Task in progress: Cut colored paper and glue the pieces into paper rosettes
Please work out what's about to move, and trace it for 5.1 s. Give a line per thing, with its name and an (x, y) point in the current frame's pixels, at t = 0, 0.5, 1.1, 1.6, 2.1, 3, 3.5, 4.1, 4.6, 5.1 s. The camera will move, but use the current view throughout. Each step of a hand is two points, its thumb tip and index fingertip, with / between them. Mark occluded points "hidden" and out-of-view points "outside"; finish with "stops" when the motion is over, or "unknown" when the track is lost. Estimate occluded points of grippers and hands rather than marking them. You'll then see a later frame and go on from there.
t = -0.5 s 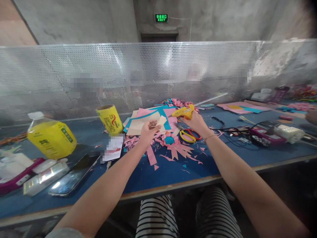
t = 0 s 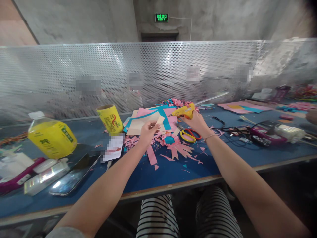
yellow hot glue gun: (185, 111) (184, 111) (181, 112) (181, 111) (181, 112) (185, 113) (209, 121) (213, 122) stops
small beige paper piece: (160, 120) (160, 122) (161, 123) (161, 123) (161, 123) (158, 122) (153, 121) (159, 123) (160, 122) (173, 118)
left hand: (160, 124)/(159, 124) (159, 125)/(158, 126) (160, 126)/(158, 127) (160, 126)/(158, 128) (160, 126)/(158, 128) (158, 124)/(155, 126) (155, 123)/(151, 124) (162, 126)/(158, 129) (164, 126)/(159, 129) (167, 140)/(163, 135)
right hand: (183, 118)/(187, 113) (181, 117)/(186, 112) (179, 119)/(184, 111) (181, 119)/(184, 112) (182, 119)/(183, 115) (182, 119)/(188, 112) (208, 122)/(211, 119) (163, 129)/(164, 127) (162, 127)/(164, 128) (174, 120)/(176, 121)

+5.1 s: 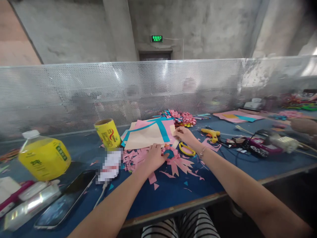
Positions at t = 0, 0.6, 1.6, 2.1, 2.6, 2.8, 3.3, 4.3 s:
pink and blue paper rosette: (170, 156) (171, 161) (166, 149) (166, 149) (166, 149) (166, 149) (166, 147) (164, 143)
left hand: (167, 154)/(164, 148) (164, 154)/(164, 151) (163, 144)/(160, 137) (163, 143)/(159, 136) (162, 143)/(158, 137) (163, 143)/(159, 137) (160, 142)/(159, 137) (160, 144)/(161, 147)
right hand: (173, 133)/(176, 133) (176, 134)/(178, 132) (173, 136)/(174, 134) (171, 141)/(170, 139) (170, 142)/(169, 138) (171, 142)/(169, 138) (171, 146)/(168, 137) (174, 146)/(166, 144)

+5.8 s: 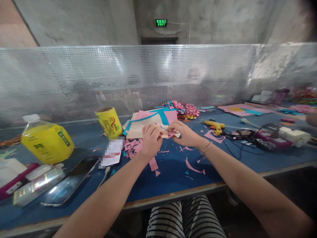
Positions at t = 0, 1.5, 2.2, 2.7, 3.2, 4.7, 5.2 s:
pink and blue paper rosette: (166, 132) (165, 124) (165, 131) (164, 138) (165, 137) (168, 122) (165, 124)
left hand: (162, 132)/(163, 136) (158, 128)/(154, 130) (157, 124)/(158, 123) (162, 126)/(161, 127) (162, 126)/(161, 127) (161, 131)/(167, 128) (160, 132)/(166, 131)
right hand: (175, 136)/(167, 133) (173, 129)/(172, 122) (176, 129)/(172, 126) (176, 133)/(172, 132) (176, 132)/(172, 132) (177, 125)/(173, 127) (174, 125)/(173, 124)

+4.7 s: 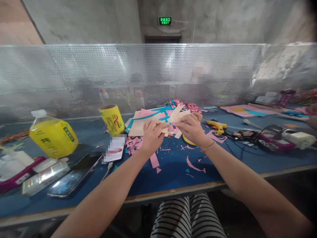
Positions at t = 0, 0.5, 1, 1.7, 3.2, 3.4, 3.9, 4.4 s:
pink and blue paper rosette: (170, 120) (167, 122) (167, 123) (162, 118) (166, 123) (166, 124) (165, 129) (164, 134)
left hand: (163, 129)/(168, 126) (162, 130)/(167, 129) (164, 132)/(170, 131) (155, 124)/(153, 121) (162, 127)/(159, 126) (162, 127)/(157, 126) (160, 127)/(157, 128) (160, 125)/(158, 125)
right hand: (179, 124)/(174, 126) (176, 124)/(175, 123) (175, 125)/(177, 128) (184, 125)/(187, 130) (180, 127)/(177, 128) (181, 128)/(175, 127) (186, 115)/(184, 114) unknown

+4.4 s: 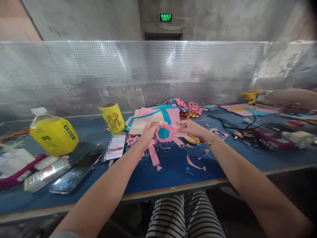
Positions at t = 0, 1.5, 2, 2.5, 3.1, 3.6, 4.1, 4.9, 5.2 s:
pink and blue paper rosette: (164, 133) (171, 140) (169, 140) stops
beige paper strip: hidden hidden hidden (176, 130) (173, 129) (171, 130) (171, 130) stops
left hand: (160, 123)/(158, 124) (165, 139)/(168, 133) (160, 138)/(168, 135) (168, 134)/(167, 130) (169, 136)/(170, 138) (168, 132)/(165, 133) (168, 132)/(167, 133) (168, 130)/(166, 132) (168, 131)/(167, 129)

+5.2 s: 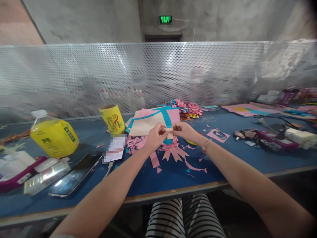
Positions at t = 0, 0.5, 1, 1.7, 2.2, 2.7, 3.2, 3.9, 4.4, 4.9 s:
beige paper strip: (170, 134) (171, 134) (170, 134) (160, 127) (155, 123) (156, 122) (158, 123) stops
yellow and red scissors: (191, 142) (191, 142) (191, 142) (190, 137) (187, 123) (183, 126) (175, 131) stops
left hand: (168, 133)/(167, 130) (168, 132)/(169, 131) (168, 131)/(168, 132) (160, 125)/(158, 127) (152, 121)/(151, 124) (152, 120)/(151, 122) (155, 121)/(153, 123) stops
right hand: (170, 133)/(172, 133) (170, 132)/(172, 133) (170, 132)/(172, 133) (193, 139)/(192, 136) (183, 125)/(187, 121) unknown

